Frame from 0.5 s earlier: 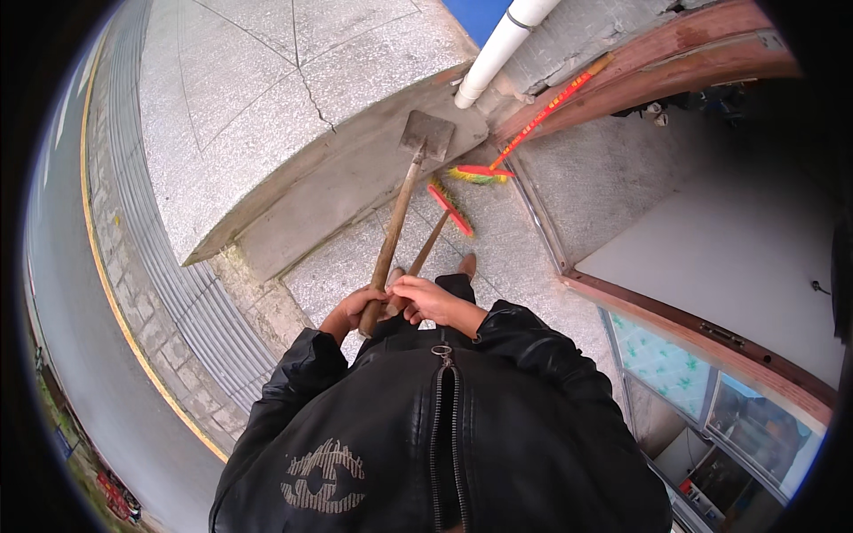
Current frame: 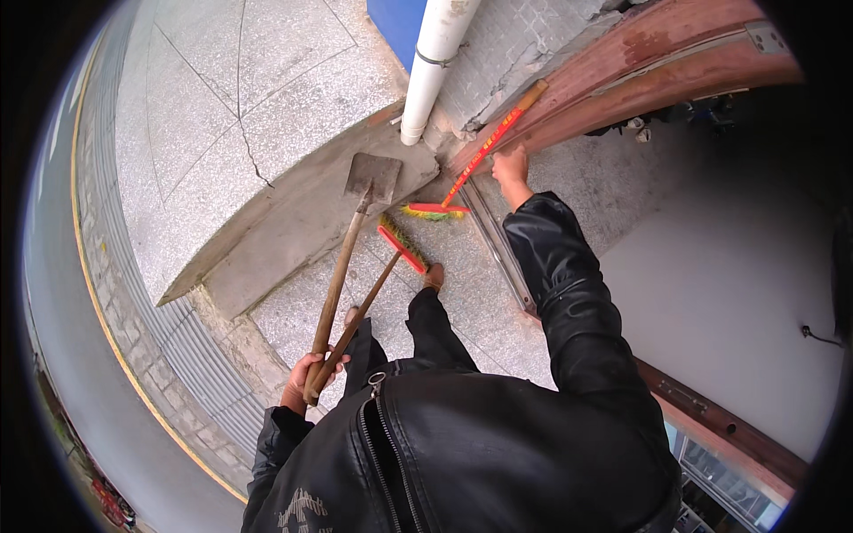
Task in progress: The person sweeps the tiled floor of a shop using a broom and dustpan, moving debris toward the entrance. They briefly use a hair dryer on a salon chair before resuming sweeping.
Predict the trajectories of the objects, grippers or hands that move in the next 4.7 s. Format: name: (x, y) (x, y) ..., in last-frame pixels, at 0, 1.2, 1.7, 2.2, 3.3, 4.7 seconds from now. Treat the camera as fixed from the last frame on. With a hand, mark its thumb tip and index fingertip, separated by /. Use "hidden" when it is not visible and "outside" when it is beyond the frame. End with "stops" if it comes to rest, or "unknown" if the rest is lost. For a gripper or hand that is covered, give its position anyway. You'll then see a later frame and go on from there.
metal shovel with wooden handle: (348, 248) (374, 232) (374, 227) (352, 244) (330, 256) (308, 222)
broom with wooden handle: (376, 289) (406, 278) (407, 275) (383, 281) (432, 230) (406, 234)
broom with red handle: (482, 151) (587, 251) (593, 289) (594, 296) stops
left hand: (317, 359)/(331, 352) (353, 353)/(357, 348) (343, 349)/(346, 351) (336, 334)/(342, 342) (286, 358)/(282, 353) (215, 301)/(209, 291)
right hand: (478, 157)/(495, 146) (636, 260)/(633, 264) (637, 320)/(633, 323) (353, 313)/(347, 318) (413, 249)/(413, 248) (375, 255)/(388, 250)

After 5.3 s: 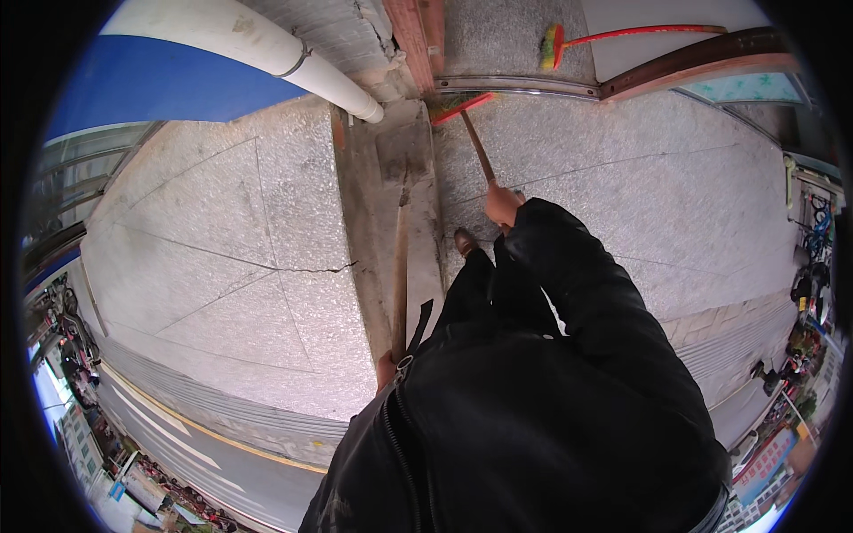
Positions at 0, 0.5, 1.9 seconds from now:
metal shovel with wooden handle: (401, 229) (396, 228) (427, 214)
broom with wooden handle: (480, 151) (488, 158) (575, 147)
left hand: (405, 356)/(399, 356) (406, 355)/(396, 355) (462, 352)/(451, 355)
right hand: (497, 205)/(496, 183) (517, 212)/(516, 195) (634, 160)/(623, 154)

